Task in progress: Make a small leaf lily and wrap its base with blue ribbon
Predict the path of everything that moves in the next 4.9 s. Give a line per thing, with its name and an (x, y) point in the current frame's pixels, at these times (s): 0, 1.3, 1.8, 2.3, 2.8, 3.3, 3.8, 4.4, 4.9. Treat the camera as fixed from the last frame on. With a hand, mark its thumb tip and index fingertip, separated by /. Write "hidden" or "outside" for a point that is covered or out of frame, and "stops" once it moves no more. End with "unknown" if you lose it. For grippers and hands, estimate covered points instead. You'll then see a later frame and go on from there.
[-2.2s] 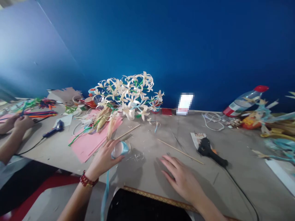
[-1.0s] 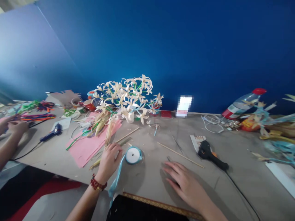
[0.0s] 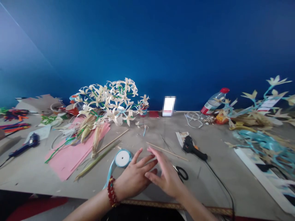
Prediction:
left hand: (154, 177)/(159, 172) (153, 189)/(149, 190) (154, 195)/(150, 194) (155, 193)/(152, 193) (154, 190)/(150, 193) (131, 157)/(133, 152) (150, 161)/(154, 161) (124, 156)/(123, 165) unknown
right hand: (145, 174)/(149, 149) (163, 143)/(162, 147) (150, 160)/(153, 165) (154, 155)/(158, 160) (146, 162)/(149, 164) (161, 153)/(160, 158) (154, 161)/(150, 163) (173, 159)/(167, 159) (153, 171)/(151, 175)

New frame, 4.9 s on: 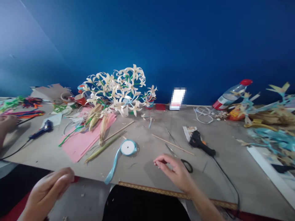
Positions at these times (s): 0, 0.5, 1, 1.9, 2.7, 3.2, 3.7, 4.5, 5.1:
dried corn husk bundle: (103, 128) (103, 128) (103, 128) (103, 128) (103, 128) (106, 122) (107, 124) (131, 151) (146, 139)
long green corn husk: (104, 147) (104, 147) (104, 147) (104, 147) (104, 147) (104, 147) (116, 139) stops
right hand: (158, 161)/(156, 165) (155, 160)/(152, 154) (173, 146)/(172, 152) (169, 152)/(162, 148) (165, 159)/(158, 159) (164, 160)/(158, 160) (160, 159)/(154, 160) (154, 164)/(150, 162) (156, 153)/(156, 156)

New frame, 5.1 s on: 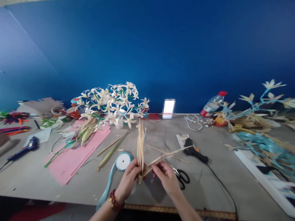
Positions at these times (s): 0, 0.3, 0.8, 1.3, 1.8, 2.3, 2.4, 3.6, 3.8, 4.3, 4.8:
dried corn husk bundle: (141, 150) (147, 153) (114, 171) (105, 155) (105, 144) stops
single pale corn husk leaf: (166, 156) (168, 160) (162, 163) (187, 153) (154, 170) (150, 165) (148, 163) (142, 161) (146, 164) (151, 169) (154, 166)
left hand: (142, 167)/(145, 168) (146, 168)/(149, 169) (130, 181)/(135, 186) (95, 164)/(98, 158) (150, 170)/(149, 168) (151, 165)/(150, 170) (152, 166)/(151, 168) (134, 157)/(137, 161) (128, 157)/(129, 152) (144, 171)/(142, 179) (153, 168)/(152, 177)
right hand: (152, 164)/(152, 168) (152, 165)/(153, 168) (155, 162)/(153, 167) (182, 155)/(175, 158) (151, 171)/(155, 182) (153, 168)/(154, 177) (152, 168)/(153, 176) (156, 164)/(161, 174) (155, 165)/(159, 174) (158, 165)/(158, 163) (153, 167)/(155, 168)

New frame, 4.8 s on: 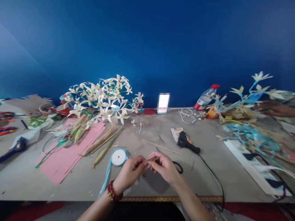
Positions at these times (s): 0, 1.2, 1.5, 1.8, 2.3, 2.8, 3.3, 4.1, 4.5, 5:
single pale corn husk leaf: (148, 160) (102, 159) (117, 157) (124, 168) (132, 163) (135, 169) (138, 165) (131, 169) (144, 164) (141, 148)
black scissors: (174, 165) (174, 165) (174, 165) (170, 164) (165, 166) (158, 171) (165, 168) (166, 167) (160, 164) (160, 164)
left hand: (148, 162)/(146, 171) (105, 154)/(109, 160) (121, 151)/(121, 157) (135, 155)/(136, 158) (141, 152)/(143, 157) (149, 156)/(150, 163) (154, 155)/(155, 162) (147, 166)/(149, 165) (144, 161)/(145, 160) (146, 161)/(145, 163)
right hand: (147, 161)/(149, 161) (174, 153)/(175, 154) (136, 178)/(134, 174) (173, 167)/(175, 167) (168, 172)/(168, 172) (158, 176)/(163, 177) (162, 173)/(168, 177) (173, 173)/(173, 167) (152, 165)/(152, 168) (149, 162)/(152, 168)

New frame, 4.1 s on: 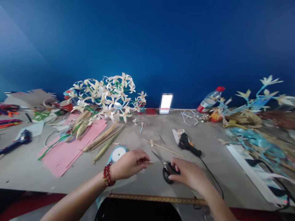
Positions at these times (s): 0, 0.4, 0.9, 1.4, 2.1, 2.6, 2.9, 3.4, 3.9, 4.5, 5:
single pale corn husk leaf: (131, 167) (144, 163) (141, 147) (144, 150) (144, 151) (133, 170) (106, 145) (106, 134) stops
narrow corn husk strip: hidden hidden hidden hidden hidden (157, 154) (203, 139) (159, 149) (154, 147) (152, 140) (160, 150)
black scissors: (166, 167) (163, 161) stops
wooden stick: (163, 148) (163, 148) (163, 148) (163, 148) (163, 148) (163, 148) (163, 148) (163, 148) (162, 146) (171, 146) (147, 159)
left hand: (147, 165)/(149, 164) (144, 160)/(145, 159) (147, 160)/(145, 162) (145, 162)/(142, 170) (143, 165)/(141, 173) (134, 174)/(132, 179) (109, 152)/(104, 160) (136, 155)/(136, 153) (141, 157)/(141, 162) (142, 154)/(140, 162) (146, 160)/(144, 167)
right hand: (172, 173)/(173, 168) (152, 165)/(152, 168) (149, 161)/(152, 167) (148, 161)/(149, 164) (148, 167)/(148, 168) (164, 153)/(164, 154) (192, 144)/(194, 147) (151, 155)/(153, 160) (167, 148)/(165, 148) (174, 151)/(169, 148) (147, 159)/(149, 169)

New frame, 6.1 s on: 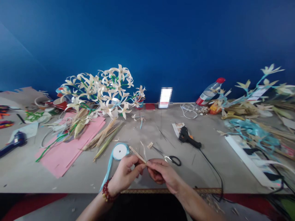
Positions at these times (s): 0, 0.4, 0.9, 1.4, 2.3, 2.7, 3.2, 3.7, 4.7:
narrow corn husk strip: (145, 153) (155, 149) (146, 168) (148, 157) (153, 166) (146, 155) (146, 170) (137, 162) (148, 155)
wooden stick: (148, 165) (151, 163) (148, 169) (149, 169) (175, 165) (149, 171) (154, 169) (191, 149) (149, 166)
left hand: (145, 163)/(143, 172) (144, 163)/(141, 172) (144, 168)/(143, 177) (146, 167)/(143, 176) (133, 170)/(131, 176) (141, 166)/(139, 172) (138, 171)/(137, 177) (131, 165)/(130, 170) (143, 166)/(144, 171)
right hand: (147, 161)/(152, 174) (150, 161)/(149, 175) (147, 165)/(153, 181) (146, 167)/(147, 178) (174, 159)/(178, 181) (143, 169)/(139, 171) (152, 166)/(158, 182) (192, 145)/(184, 150) (146, 162)/(150, 176)

